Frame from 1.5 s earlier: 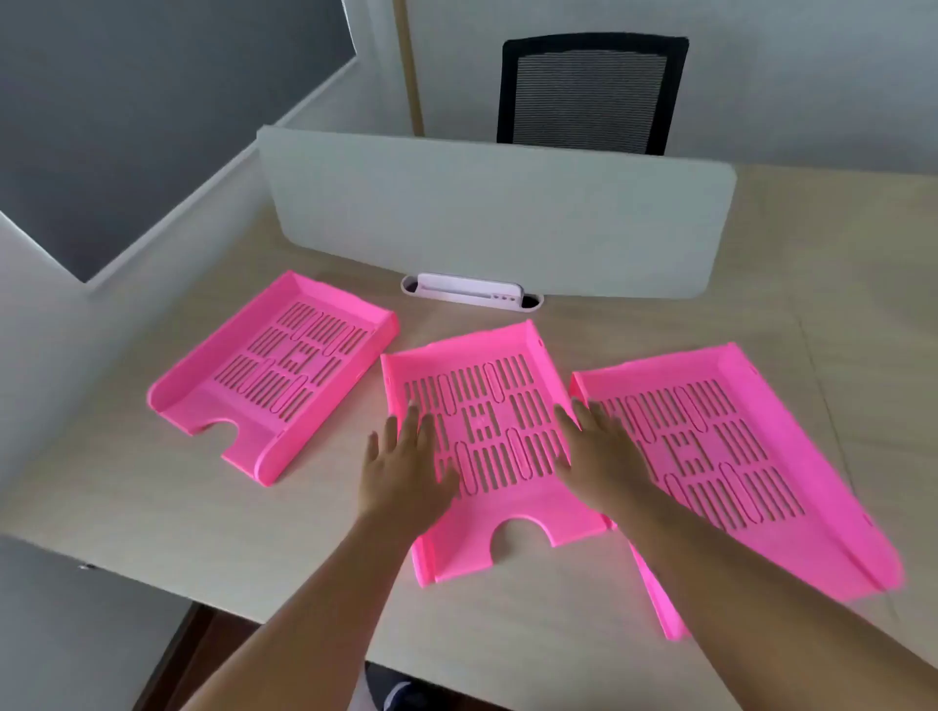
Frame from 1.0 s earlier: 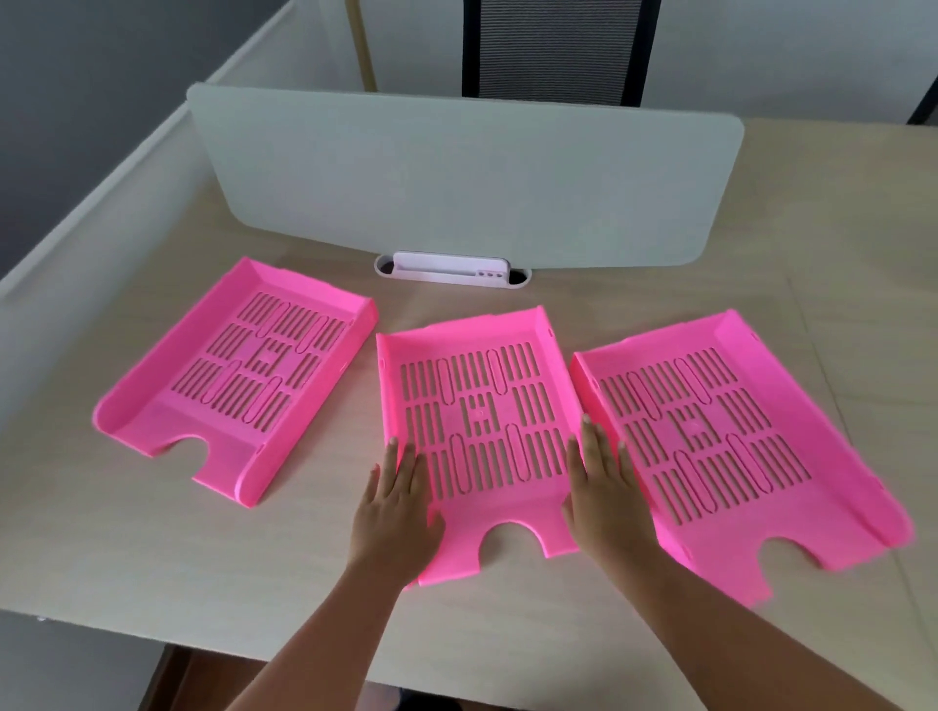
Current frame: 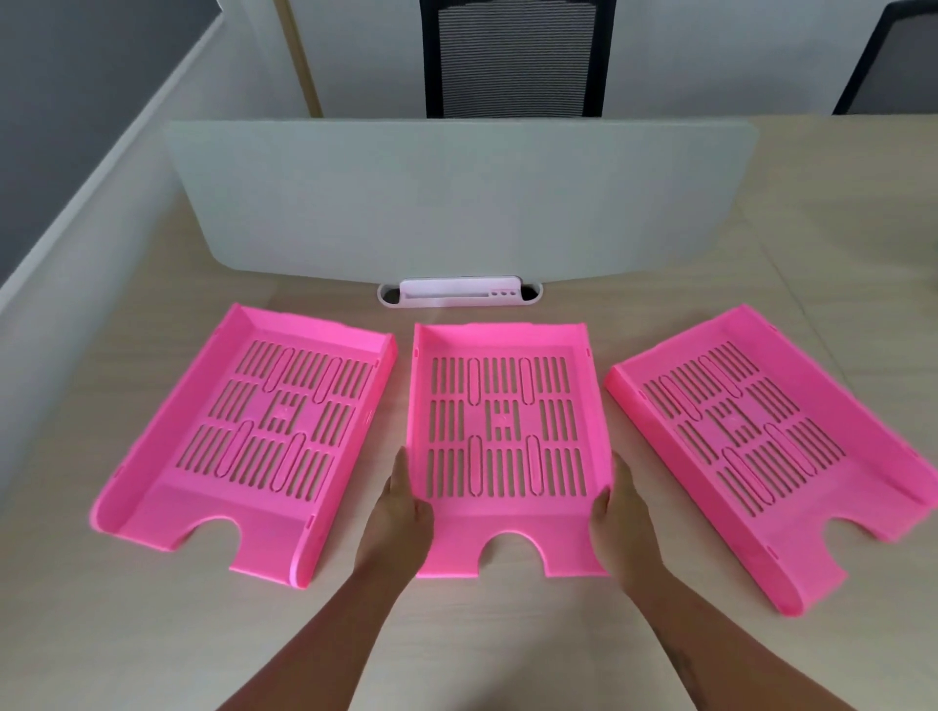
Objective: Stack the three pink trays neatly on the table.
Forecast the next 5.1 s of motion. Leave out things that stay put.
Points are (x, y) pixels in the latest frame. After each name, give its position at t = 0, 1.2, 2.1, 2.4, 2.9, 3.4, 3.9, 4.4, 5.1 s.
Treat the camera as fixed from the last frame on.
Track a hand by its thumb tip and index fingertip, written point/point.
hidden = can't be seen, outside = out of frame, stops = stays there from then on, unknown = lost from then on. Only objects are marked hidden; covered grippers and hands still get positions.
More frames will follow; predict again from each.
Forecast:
pink plastic letter tray: (267, 435) (270, 437) (500, 391) (511, 425) (505, 434) (506, 426) (504, 429) (496, 404) (469, 400)
pink plastic letter tray: (504, 444) (518, 545) (518, 545) (518, 545) (518, 545) (518, 545) (518, 545) (499, 514) (474, 509)
left hand: (414, 497)/(394, 443) (112, 469)/(132, 467) (371, 407)/(374, 414) (393, 460)/(401, 473) (398, 483)/(421, 512) (400, 476)/(432, 495) (413, 533)/(421, 525) (397, 511)/(409, 478) (378, 489)/(377, 474)
right hand: (603, 490)/(615, 449) (344, 462)/(336, 450) (609, 383)/(596, 375) (619, 426)/(601, 394) (606, 446)/(611, 401) (613, 449)/(605, 438) (617, 528)/(609, 498) (588, 505)/(597, 469) (566, 490)/(571, 459)

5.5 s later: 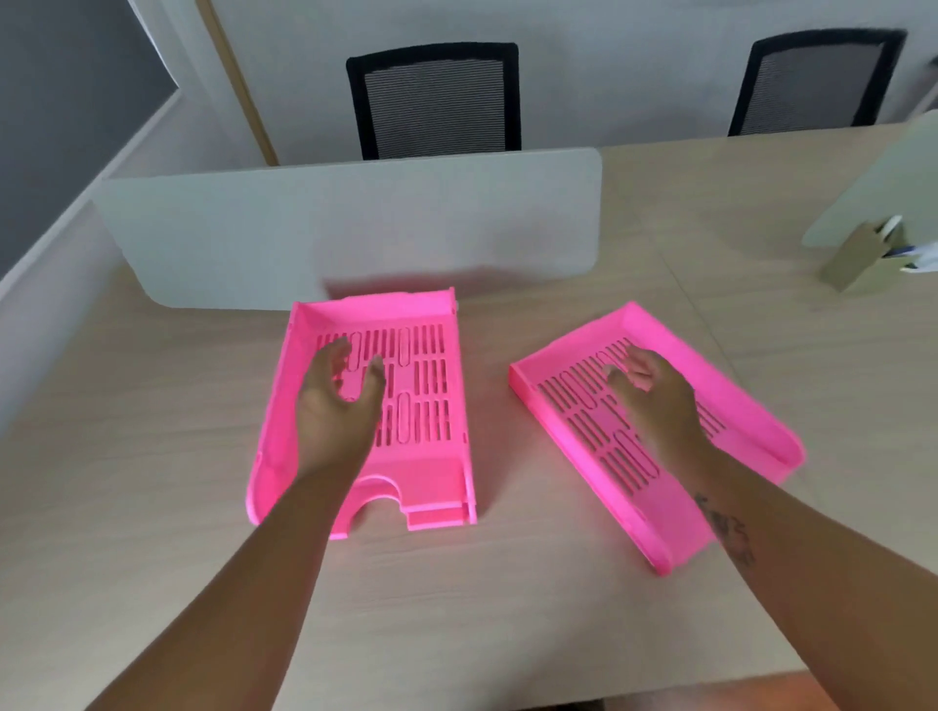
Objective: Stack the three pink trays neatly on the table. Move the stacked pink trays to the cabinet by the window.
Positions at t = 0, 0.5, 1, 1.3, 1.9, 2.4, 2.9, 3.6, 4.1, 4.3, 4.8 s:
pink plastic letter tray: (375, 405) (375, 405) (375, 405) (375, 405) (375, 405) (375, 405) (375, 405) (382, 484) (372, 423) (370, 417) (318, 368)
pink plastic letter tray: (393, 498) (393, 498) (393, 498) (393, 498) (393, 498) (393, 498) (393, 498) (346, 510) (337, 478) (334, 476) (291, 443)
pink plastic letter tray: (645, 425) (646, 423) (660, 395) (539, 349) (369, 377) (359, 399) (368, 379) (364, 377) (354, 344) (349, 342) (270, 273)
left hand: (376, 362)/(349, 344) (633, 468)/(581, 445) (588, 446)/(599, 444) (434, 395)/(452, 363) (258, 431)/(279, 401) (249, 498)/(264, 473) (267, 474)/(274, 454) (266, 478)/(287, 464) (237, 406)/(279, 409) (226, 397)/(269, 403) (103, 362)/(185, 365)
right hand: (607, 373)/(624, 350) (766, 426)/(761, 400) (802, 418)/(785, 403) (678, 394)/(662, 361) (475, 421)/(475, 392) (451, 465)/(455, 435) (462, 449)/(465, 421) (433, 457)/(457, 436) (431, 396)/(447, 393) (424, 384)/(439, 388) (398, 306)/(394, 315)

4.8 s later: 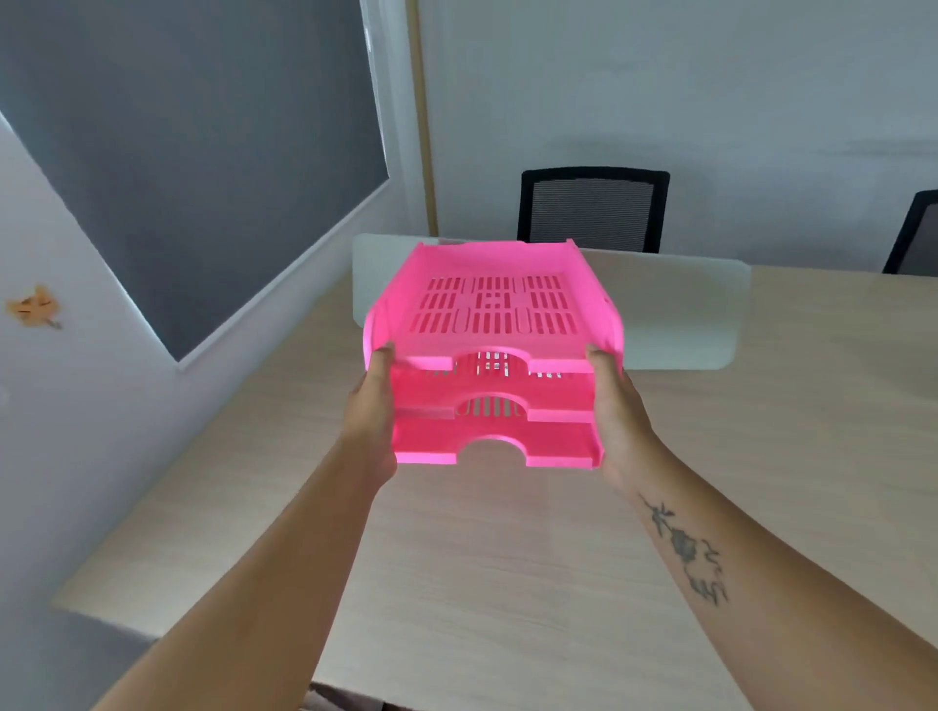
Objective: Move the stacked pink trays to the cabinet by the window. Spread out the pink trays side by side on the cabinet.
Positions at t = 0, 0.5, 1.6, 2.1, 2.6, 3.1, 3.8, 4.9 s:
pink plastic letter tray: (491, 387) (271, 478) hidden hidden hidden hidden hidden hidden
pink plastic letter tray: (492, 425) (310, 577) hidden hidden hidden hidden hidden hidden
pink plastic letter tray: (492, 308) (202, 334) hidden hidden hidden hidden hidden hidden
left hand: (388, 342)/(415, 359) outside/(13, 503) unknown
right hand: (590, 344)/(570, 355) (431, 326)/(383, 349) unknown

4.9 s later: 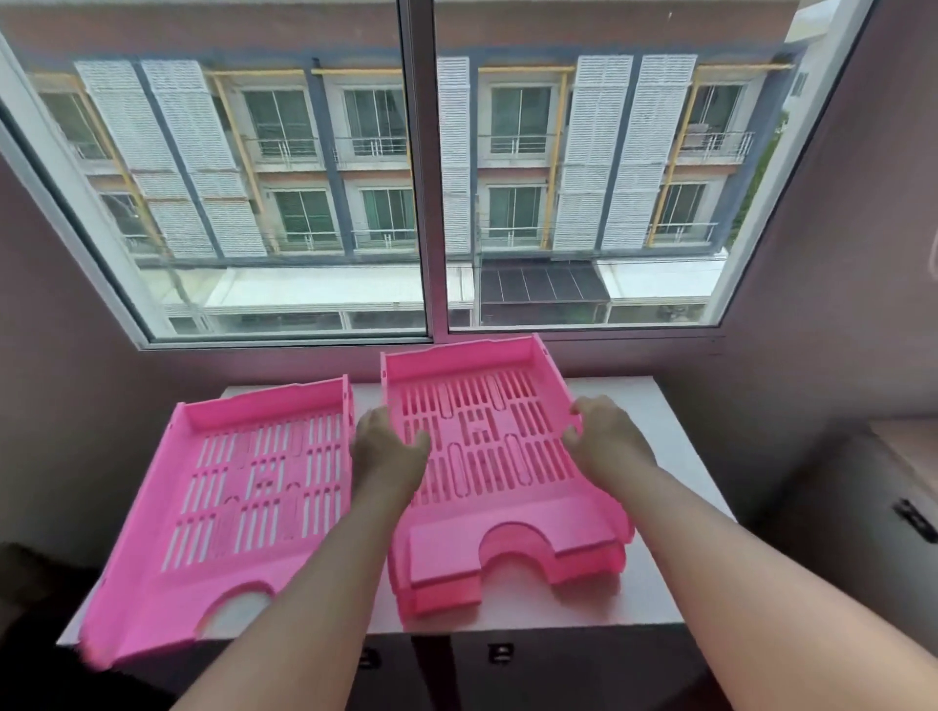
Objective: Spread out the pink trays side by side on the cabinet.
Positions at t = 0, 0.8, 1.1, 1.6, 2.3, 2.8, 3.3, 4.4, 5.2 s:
pink plastic letter tray: (485, 454) (677, 447) (696, 450) (641, 468) (633, 460) (618, 444) (614, 440) (614, 440) (608, 444)
pink plastic letter tray: (510, 545) (510, 545) (515, 480) (481, 470) (467, 463) (451, 445) (450, 447) (450, 447) (442, 448)
pink plastic letter tray: (252, 503) (252, 503) (252, 503) (252, 503) (252, 503) (252, 503) (252, 503) (271, 451) (268, 451)
left hand: (421, 431)/(386, 409) (580, 423)/(580, 449) (545, 524)/(512, 485) (510, 518)/(481, 475) (521, 511)/(497, 472) (504, 489)/(484, 454) (460, 468)/(442, 436) (317, 465)/(302, 436) (355, 471)/(338, 438)
right hand: (575, 424)/(573, 413) (832, 458)/(809, 442) (855, 463)/(830, 446) (773, 476)/(752, 463) (641, 514)/(641, 471) (617, 491)/(622, 450) (586, 448)/(595, 418) (413, 492)/(430, 452) (537, 478)/(551, 438)

